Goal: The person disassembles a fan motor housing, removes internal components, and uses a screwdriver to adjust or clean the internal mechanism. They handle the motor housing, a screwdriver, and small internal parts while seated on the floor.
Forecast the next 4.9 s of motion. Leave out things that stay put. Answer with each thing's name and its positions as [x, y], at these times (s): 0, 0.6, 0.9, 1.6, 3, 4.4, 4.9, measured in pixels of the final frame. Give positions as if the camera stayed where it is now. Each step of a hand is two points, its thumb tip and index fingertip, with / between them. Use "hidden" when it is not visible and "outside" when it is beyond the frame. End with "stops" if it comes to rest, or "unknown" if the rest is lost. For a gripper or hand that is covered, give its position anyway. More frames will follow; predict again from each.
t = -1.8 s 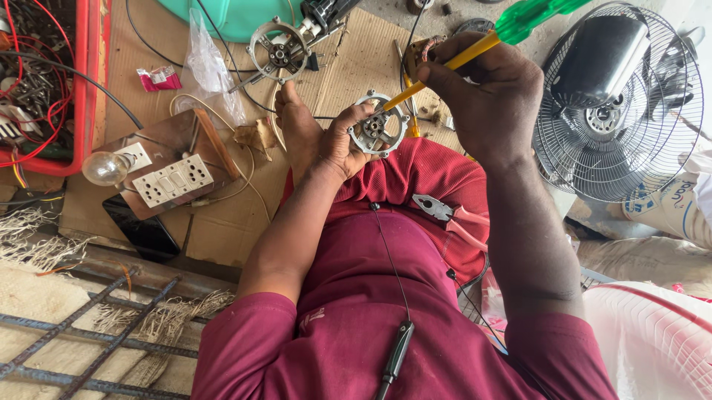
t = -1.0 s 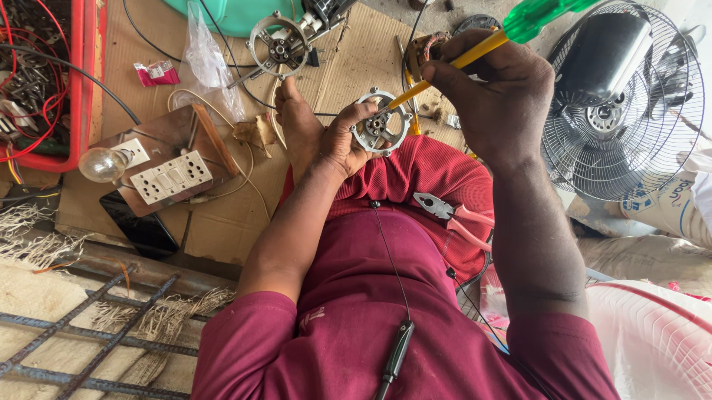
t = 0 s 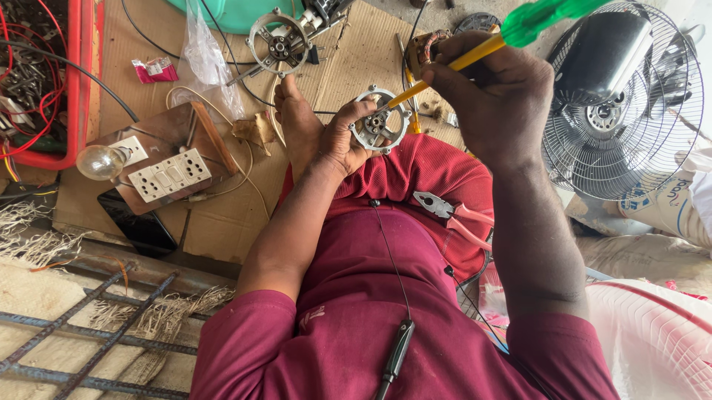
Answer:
green and yellow screwdriver: [497, 41] [481, 51] [497, 34] [474, 30] [479, 35] [486, 49] [523, 50]
right hand: [429, 69]/[444, 53] [420, 81]/[426, 61] [422, 65]/[447, 26] [422, 71]/[447, 26] [422, 71]/[449, 24] [424, 90]/[444, 51] [454, 80]/[475, 57]

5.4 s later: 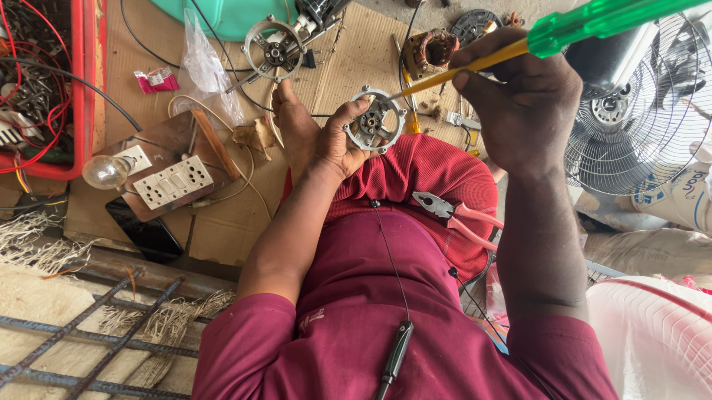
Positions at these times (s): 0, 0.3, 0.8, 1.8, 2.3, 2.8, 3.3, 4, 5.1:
green and yellow screwdriver: [523, 47] [564, 40] [602, 32] [533, 96] [520, 92] [517, 88] [503, 86] [473, 72] [447, 66]
right hand: [457, 76]/[477, 51] [481, 69]/[513, 41] [571, 42]/[584, 32] [554, 93]/[601, 56] [534, 94]/[572, 63] [531, 87]/[567, 58] [510, 83]/[552, 63] [601, 4]/outside [413, 82]/[436, 43]

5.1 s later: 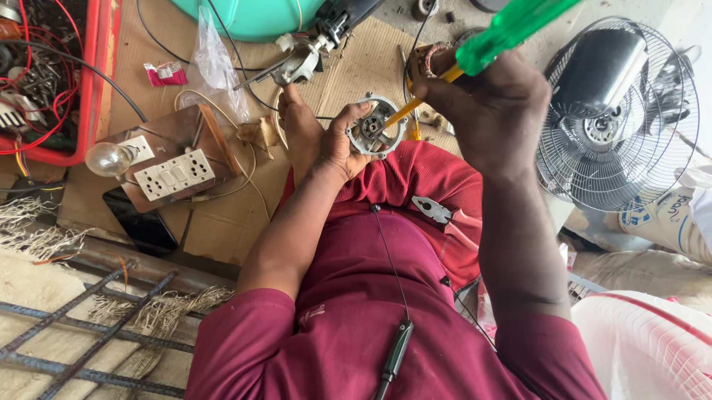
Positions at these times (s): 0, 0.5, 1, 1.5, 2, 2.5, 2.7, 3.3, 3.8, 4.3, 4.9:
green and yellow screwdriver: [458, 69] [460, 62] [475, 61] [471, 48] [468, 60] [469, 66] [465, 66] [471, 76] [475, 57] [473, 71] [567, 64]
right hand: [425, 82]/[449, 47] [429, 99]/[450, 50] [424, 95]/[450, 45] [429, 97]/[449, 54] [426, 97]/[443, 53] [416, 108]/[437, 67] [424, 109]/[437, 63] [419, 114]/[433, 73] [417, 109]/[430, 67] [421, 108]/[436, 66] [483, 96]/[513, 64]

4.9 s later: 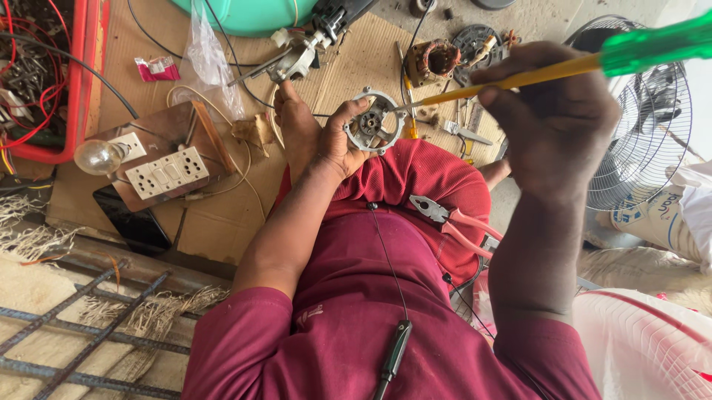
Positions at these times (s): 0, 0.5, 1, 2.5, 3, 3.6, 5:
green and yellow screwdriver: [584, 64] [484, 99] [533, 100] [403, 217] stops
right hand: [487, 94]/[520, 61] [445, 93]/[458, 92] [496, 86]/[510, 74] [378, 138]/[386, 110] [428, 125]/[439, 118] [379, 131]/[380, 113] [371, 138]/[373, 119]

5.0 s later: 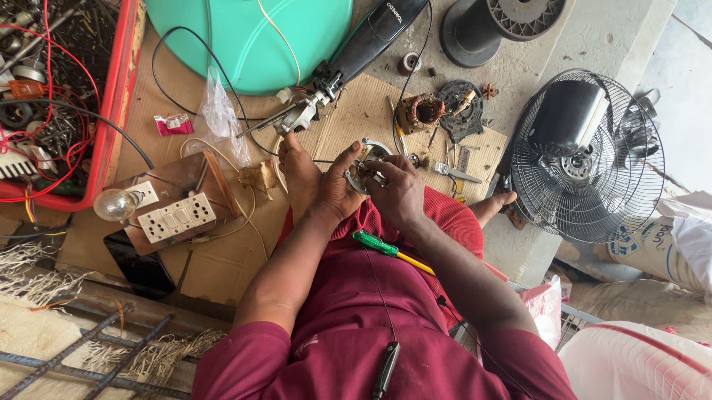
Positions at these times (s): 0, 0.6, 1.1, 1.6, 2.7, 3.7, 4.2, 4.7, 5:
round grey metal motor housing: [368, 167] [369, 166] [370, 167] [369, 168] [371, 169] [374, 172] [373, 163] [376, 160] [385, 158]
left hand: [354, 147]/[365, 148] [355, 147]/[366, 148] [357, 149]/[367, 149] [355, 147]/[367, 148] [355, 149]/[370, 148] [355, 148]/[378, 152] [353, 138]/[378, 139] [352, 139]/[377, 139] [339, 134]/[358, 135]
right hand: [367, 181]/[368, 164] [367, 180]/[370, 166] [369, 181]/[371, 171] [376, 174]/[380, 163] [393, 167]/[394, 127] [367, 207]/[392, 143] [367, 201]/[398, 136] [366, 199]/[397, 141] [374, 193]/[405, 140]

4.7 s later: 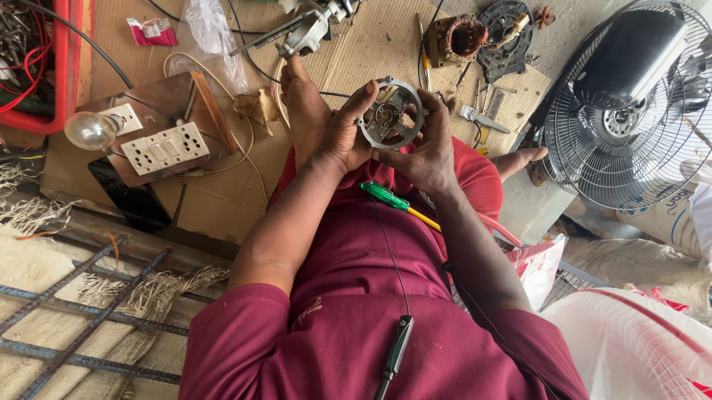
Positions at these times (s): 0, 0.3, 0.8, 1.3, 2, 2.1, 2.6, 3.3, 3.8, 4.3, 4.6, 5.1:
round grey metal motor housing: [390, 113] [402, 111] [425, 107] [410, 109] [410, 122] [412, 119] [417, 131] [385, 105] [369, 113] [368, 113] [352, 89] [349, 85]
small pink packet: [151, 32] [151, 32] [151, 32] [138, 65] [181, 25] [200, 31] [224, 53] hidden hidden hidden hidden hidden
left hand: [366, 85]/[395, 87] [351, 78]/[372, 79] [172, 54]/[167, 47] [137, 75]/[131, 71] [169, 15]/[175, 15] [191, 26]/[201, 27] [205, 57]/[209, 49] [302, 83]/[335, 108] [337, 80]/[380, 97] [349, 84]/[379, 85] [321, 64]/[358, 72] [319, 63]/[354, 67]
right hand: [375, 157]/[419, 92] [384, 151]/[427, 91] [405, 144]/[446, 90] [390, 143]/[437, 93] [391, 154]/[438, 106] [392, 156]/[439, 107] [397, 166]/[445, 112] [368, 150]/[416, 79] [365, 160]/[404, 80] [404, 107]/[375, 99] [407, 118]/[405, 108] [430, 113]/[433, 94]

